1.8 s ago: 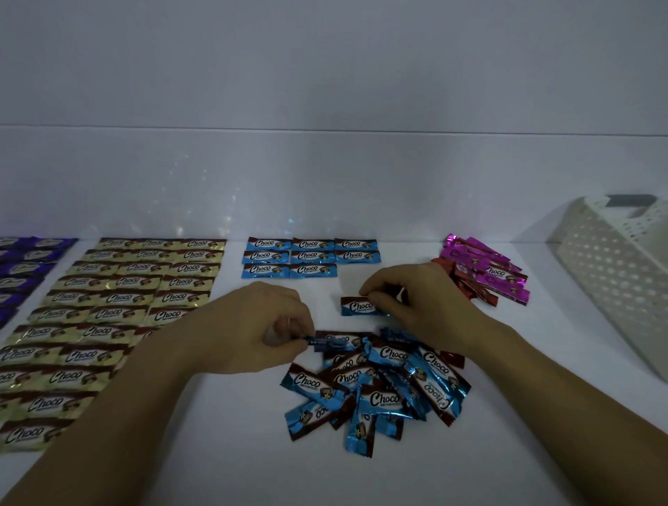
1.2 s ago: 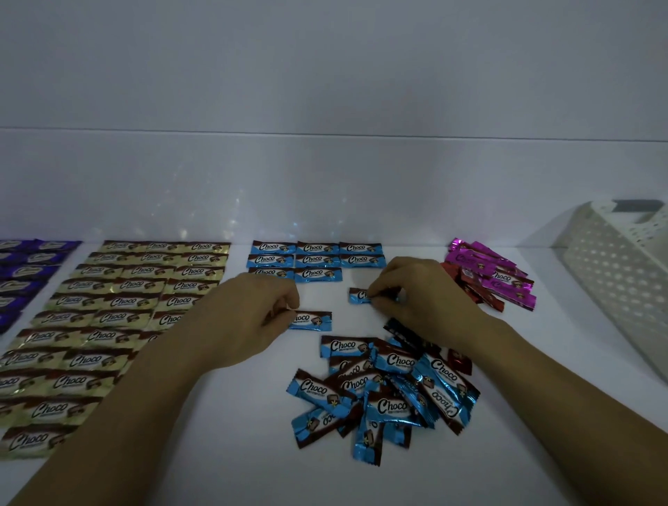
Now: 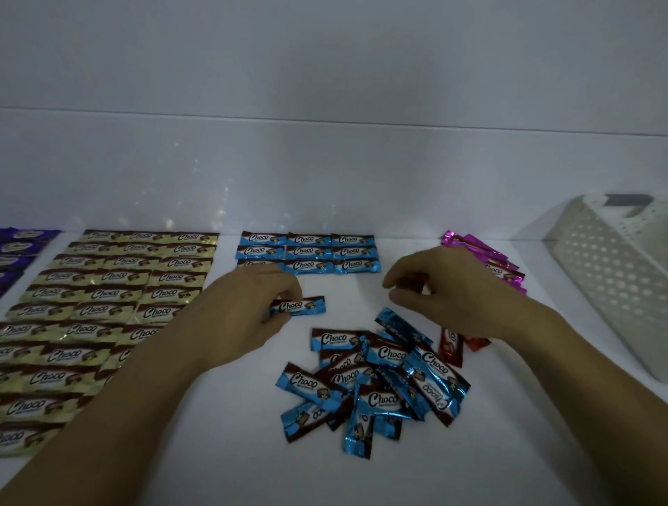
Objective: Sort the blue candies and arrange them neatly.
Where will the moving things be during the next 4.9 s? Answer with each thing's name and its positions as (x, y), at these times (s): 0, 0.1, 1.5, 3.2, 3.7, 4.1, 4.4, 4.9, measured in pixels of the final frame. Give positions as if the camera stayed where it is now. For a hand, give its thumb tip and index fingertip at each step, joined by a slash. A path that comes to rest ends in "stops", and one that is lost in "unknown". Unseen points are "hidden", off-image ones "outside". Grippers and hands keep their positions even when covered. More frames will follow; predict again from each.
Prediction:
blue Choco candy: (300, 306) (299, 308) (256, 287) (256, 281) stops
blue Choco candy: (403, 328) (401, 327) (308, 286) stops
blue Choco candy: (338, 339) (338, 339) (338, 339) (343, 347) (353, 298) (368, 290) (363, 283) (360, 282)
blue Choco candy: (310, 386) (310, 386) (310, 386) (300, 388) (288, 340) (281, 322) stops
left hand: (291, 316)/(297, 302) (291, 319)/(297, 303) (244, 294)/(250, 292) (301, 398)/(306, 380) (288, 358)/(287, 343) (283, 336)/(282, 323) (280, 330)/(281, 320) (275, 328)/(276, 318)
right hand: (390, 291)/(381, 281) (384, 317)/(382, 299) (316, 287)/(307, 281) (341, 355)/(340, 336) (357, 294)/(356, 289) (367, 298)/(363, 290) (364, 289)/(357, 280) (362, 289)/(354, 278)

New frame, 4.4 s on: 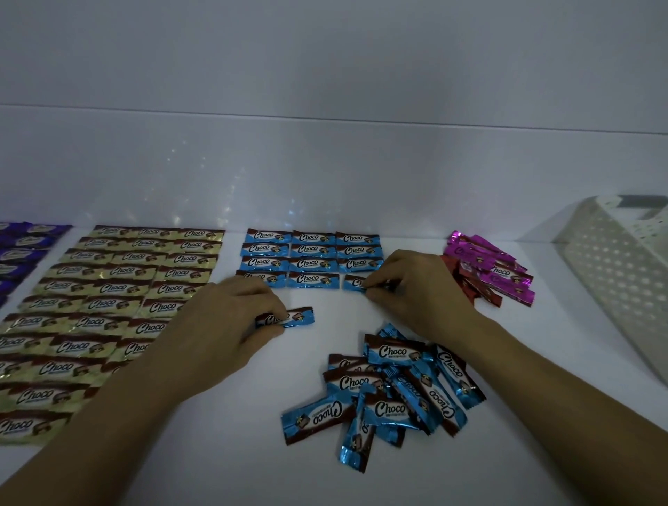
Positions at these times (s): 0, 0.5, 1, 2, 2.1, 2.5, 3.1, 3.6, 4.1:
blue Choco candy: (285, 318) (283, 316) (277, 322) (261, 305) (261, 302) (261, 301) (261, 297) hidden hidden
blue Choco candy: (394, 351) (394, 351) (393, 350) (309, 303) (307, 302) (305, 302) (304, 298) (307, 298) (311, 299)
blue Choco candy: hidden hidden hidden (323, 302) (328, 302) (322, 323) (322, 323) (332, 324) (311, 328)
blue Choco candy: hidden hidden hidden hidden hidden hidden hidden (396, 348) (388, 322)
left hand: (282, 327)/(284, 318) (278, 326)/(279, 316) (268, 331)/(271, 322) (248, 319)/(250, 308) (248, 318)/(250, 307) (254, 307)/(256, 297) (251, 308)/(250, 297) (329, 322)/(337, 308) (314, 332)/(321, 325)
right hand: (368, 288)/(361, 280) (366, 288)/(359, 277) (386, 357)/(378, 337) (312, 306)/(301, 292) (318, 303)/(307, 292) (310, 299)/(305, 293) (310, 294)/(306, 285) (389, 342)/(396, 332) (383, 322)/(373, 304)

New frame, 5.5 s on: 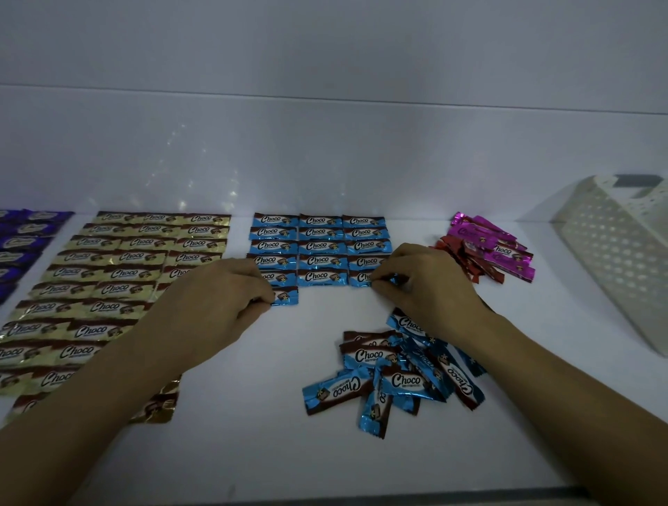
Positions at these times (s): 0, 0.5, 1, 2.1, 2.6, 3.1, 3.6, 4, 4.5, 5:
blue Choco candy: (337, 390) (337, 390) (333, 387) (326, 295) (342, 295) (342, 289) (316, 301) (321, 307) (320, 296) (323, 294)
blue Choco candy: (371, 355) (371, 355) (371, 359) (381, 299) (382, 303) (382, 303) hidden hidden hidden (381, 301)
left hand: (264, 314)/(267, 304) (305, 339)/(306, 322) (334, 412)/(333, 395) (326, 304)/(327, 293) (336, 296)/(341, 285) (285, 282)/(288, 274) (265, 306)/(276, 296) (264, 306)/(275, 297) (264, 307)/(274, 295) (287, 309)/(293, 299)
right hand: (375, 282)/(370, 274) (376, 307)/(366, 292) (370, 371)/(367, 342) (381, 305)/(370, 294) (383, 293)/(375, 272) (356, 285)/(347, 273) (315, 314)/(301, 297) (322, 313)/(318, 307) (322, 300)/(318, 293) (384, 293)/(378, 281)

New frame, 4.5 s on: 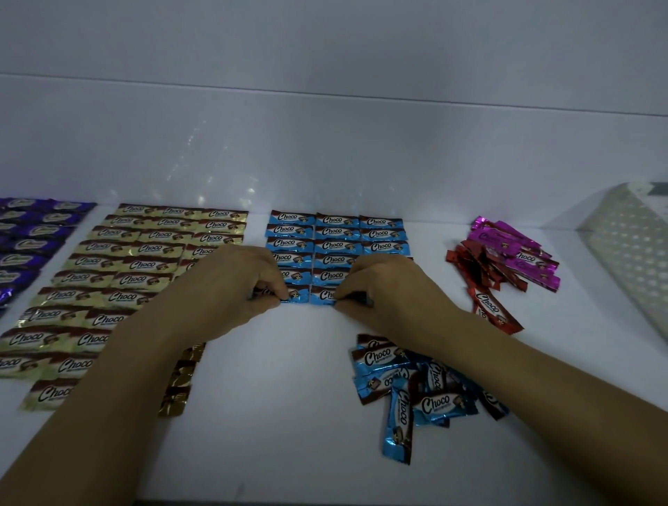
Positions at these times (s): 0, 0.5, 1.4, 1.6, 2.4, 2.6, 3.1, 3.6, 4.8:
blue Choco candy: (379, 357) (379, 357) (379, 357) (381, 353) (296, 324) (270, 323) (280, 319) stops
blue Choco candy: hidden (433, 335) (433, 335) (434, 337) (373, 317) (338, 320) (335, 322) (336, 316) (338, 315)
left hand: (279, 305)/(289, 293) (302, 307)/(308, 297) (375, 350)/(371, 346) (394, 369)/(386, 358) (296, 344)/(301, 329) (271, 337)/(276, 327) (266, 345)/(277, 331) (269, 334)/(277, 322) (476, 455)/(451, 372)
right hand: (337, 300)/(333, 293) (401, 296)/(396, 284) (427, 325)/(420, 306) (438, 376)/(426, 334) (382, 324)/(369, 303) (345, 318)/(335, 313) (337, 330)/(331, 319) (342, 327)/(333, 316) (478, 372)/(454, 350)

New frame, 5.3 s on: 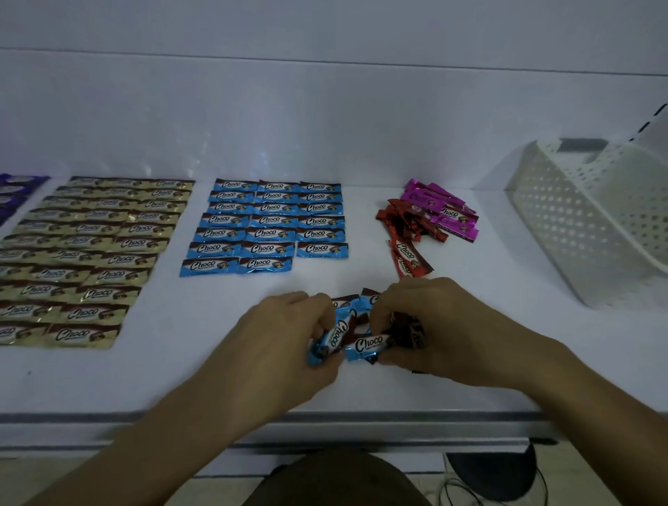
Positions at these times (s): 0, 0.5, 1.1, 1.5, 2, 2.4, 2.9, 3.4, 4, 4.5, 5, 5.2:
blue Choco candy: (373, 344) (357, 291) (328, 273) (324, 269) (323, 268) stops
blue Choco candy: (332, 339) (312, 341) (244, 319) (238, 308) (220, 290) (215, 286) (206, 284) stops
blue Choco candy: (296, 321) (296, 321) (296, 321) (296, 321) (296, 321) (296, 321) (296, 321) (331, 330) (294, 338) (267, 291) (268, 284) (266, 284)
blue Choco candy: hidden (338, 308) (338, 308) (338, 308) (338, 308) (338, 308) (338, 308) (340, 313) (358, 304) (331, 294) (325, 286) (324, 286)
left hand: (350, 366)/(335, 334) (311, 341)/(315, 328) (227, 313)/(241, 306) (220, 304)/(231, 303) (202, 298)/(202, 288) (201, 299)/(196, 286) (230, 299)/(228, 283) (323, 346)/(323, 337) (272, 342)/(299, 338) (263, 300)/(262, 295) (257, 295)/(261, 285) (262, 290)/(260, 282)
right hand: (376, 362)/(374, 332) (357, 306)/(359, 287) (326, 281)/(325, 269) (325, 275)/(319, 263) (322, 273)/(319, 262) (322, 272)/(318, 262) (343, 279)/(336, 264) (337, 303)/(326, 297) (360, 307)/(349, 294) (332, 299)/(321, 288) (323, 291)/(319, 284) (321, 288)/(316, 283)

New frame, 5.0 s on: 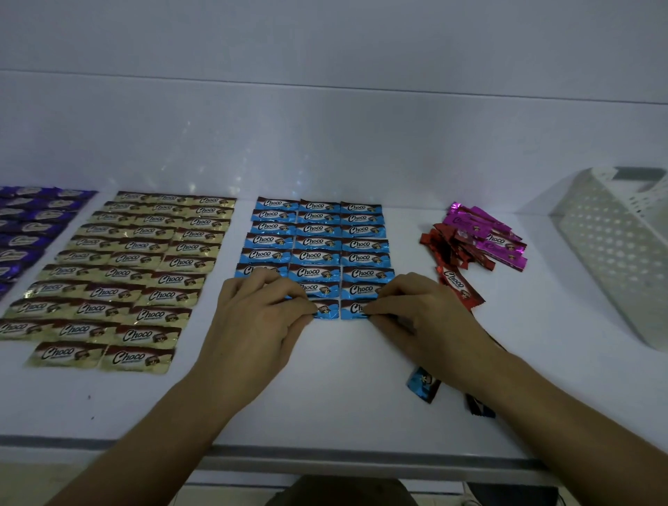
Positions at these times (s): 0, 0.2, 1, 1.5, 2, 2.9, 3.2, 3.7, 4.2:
blue Choco candy: (426, 381) (426, 381) (434, 371) (358, 389) (250, 334) stops
blue Choco candy: (479, 403) (479, 403) (484, 386) (415, 383) (308, 337) (301, 331) stops
blue Choco candy: hidden hidden (448, 338) (448, 338) (448, 338) (448, 338) (448, 338) (458, 342) (405, 368)
blue Choco candy: hidden hidden hidden hidden (490, 355) (490, 355) (490, 355) (502, 352) (448, 350)
left hand: (308, 322)/(310, 310) (313, 317)/(309, 308) (412, 385)/(439, 361) (344, 384)/(352, 373) (236, 343)/(235, 331) (236, 335)/(237, 325) (249, 342)/(246, 322) (431, 347)/(446, 328) (385, 396)/(393, 374)
right hand: (375, 321)/(367, 311) (375, 319)/(366, 311) (493, 371)/(464, 356) (434, 385)/(422, 366) (329, 345)/(326, 331) (322, 342)/(319, 325) (343, 337)/(343, 314) (495, 365)/(496, 343) (457, 367)/(447, 349)

